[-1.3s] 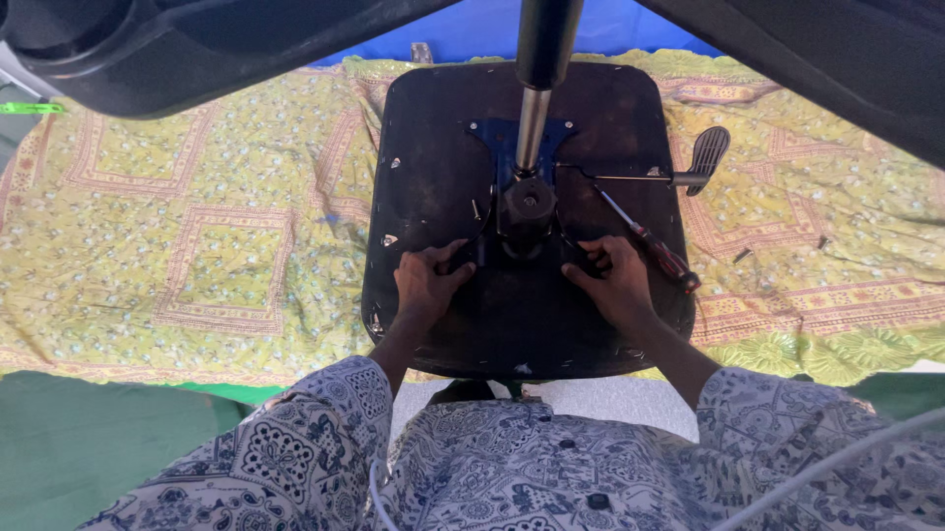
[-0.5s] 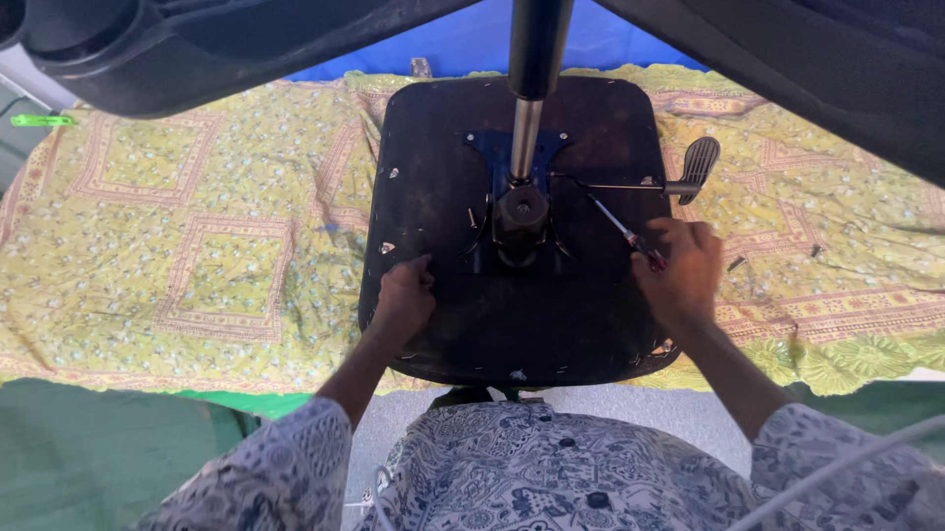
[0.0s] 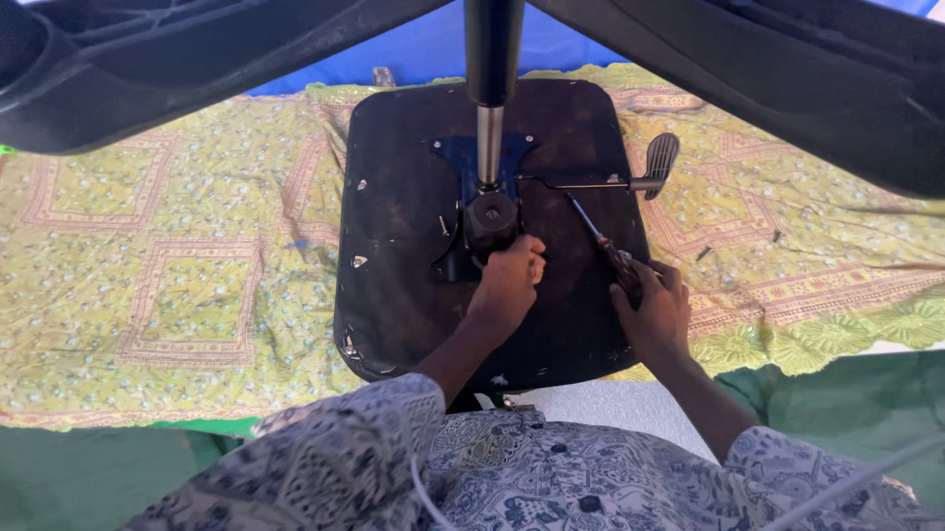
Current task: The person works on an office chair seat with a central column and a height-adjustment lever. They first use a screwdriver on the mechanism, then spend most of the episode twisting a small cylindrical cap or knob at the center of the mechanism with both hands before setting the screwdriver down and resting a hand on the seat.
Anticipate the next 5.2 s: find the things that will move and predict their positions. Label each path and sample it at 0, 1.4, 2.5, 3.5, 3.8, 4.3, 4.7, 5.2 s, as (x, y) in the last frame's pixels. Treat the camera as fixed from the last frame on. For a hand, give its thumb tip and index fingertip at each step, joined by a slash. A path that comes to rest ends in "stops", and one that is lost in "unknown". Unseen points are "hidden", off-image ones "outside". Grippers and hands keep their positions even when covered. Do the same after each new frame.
screwdriver with dark red handle: (608, 249) (596, 251) (587, 229) (560, 215) (570, 207) (559, 210) (565, 208) (564, 202)
left hand: (530, 273)/(541, 253) (557, 271)/(551, 257) (555, 268)/(547, 254) (545, 270)/(535, 252) (570, 242)/(544, 206) (566, 237)/(560, 217) (570, 237)/(552, 212) (568, 234)/(550, 203)
right hand: (615, 290)/(632, 261) (604, 274)/(622, 248) (592, 219)/(607, 214) (548, 218)/(562, 179) (541, 209)/(589, 188) (563, 218)/(555, 179) (551, 217)/(596, 182) (558, 212)/(575, 172)

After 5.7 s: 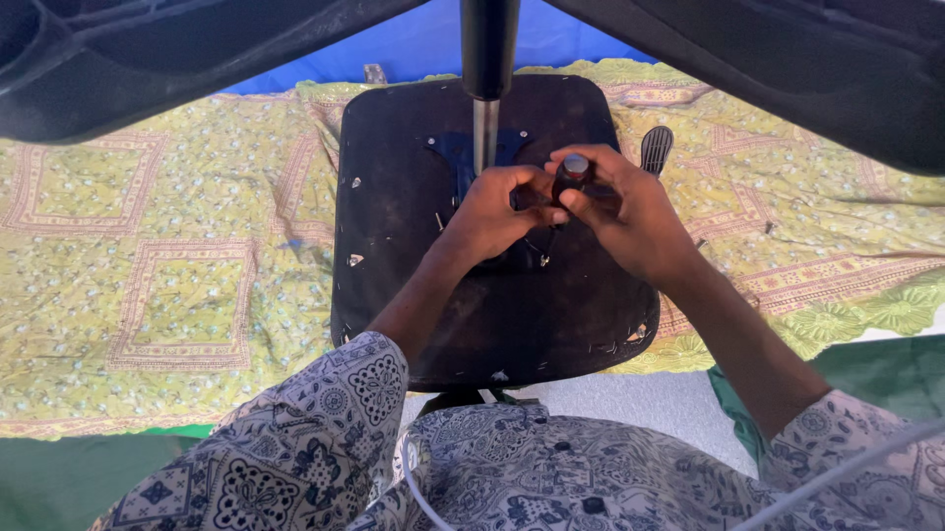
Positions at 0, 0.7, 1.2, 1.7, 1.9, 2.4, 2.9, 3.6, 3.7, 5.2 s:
right hand: (563, 200)/(559, 162) (568, 202)/(566, 164) (572, 205)/(569, 158) (576, 212)/(568, 165) (580, 208)/(572, 170) (577, 206)/(563, 168) (581, 199)/(568, 155) (560, 199)/(573, 157) (557, 202)/(580, 160) (561, 203)/(576, 154)

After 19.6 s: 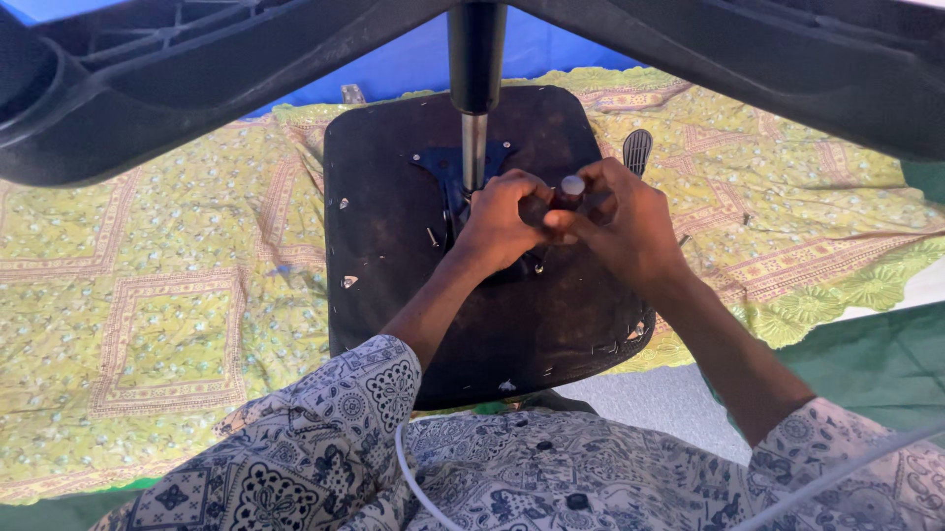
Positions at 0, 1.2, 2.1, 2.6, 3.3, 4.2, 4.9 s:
right hand: (554, 219)/(578, 186) (565, 221)/(580, 174) (569, 217)/(580, 170) (561, 217)/(576, 173) (565, 225)/(571, 173) (562, 216)/(582, 172) (565, 208)/(557, 155)

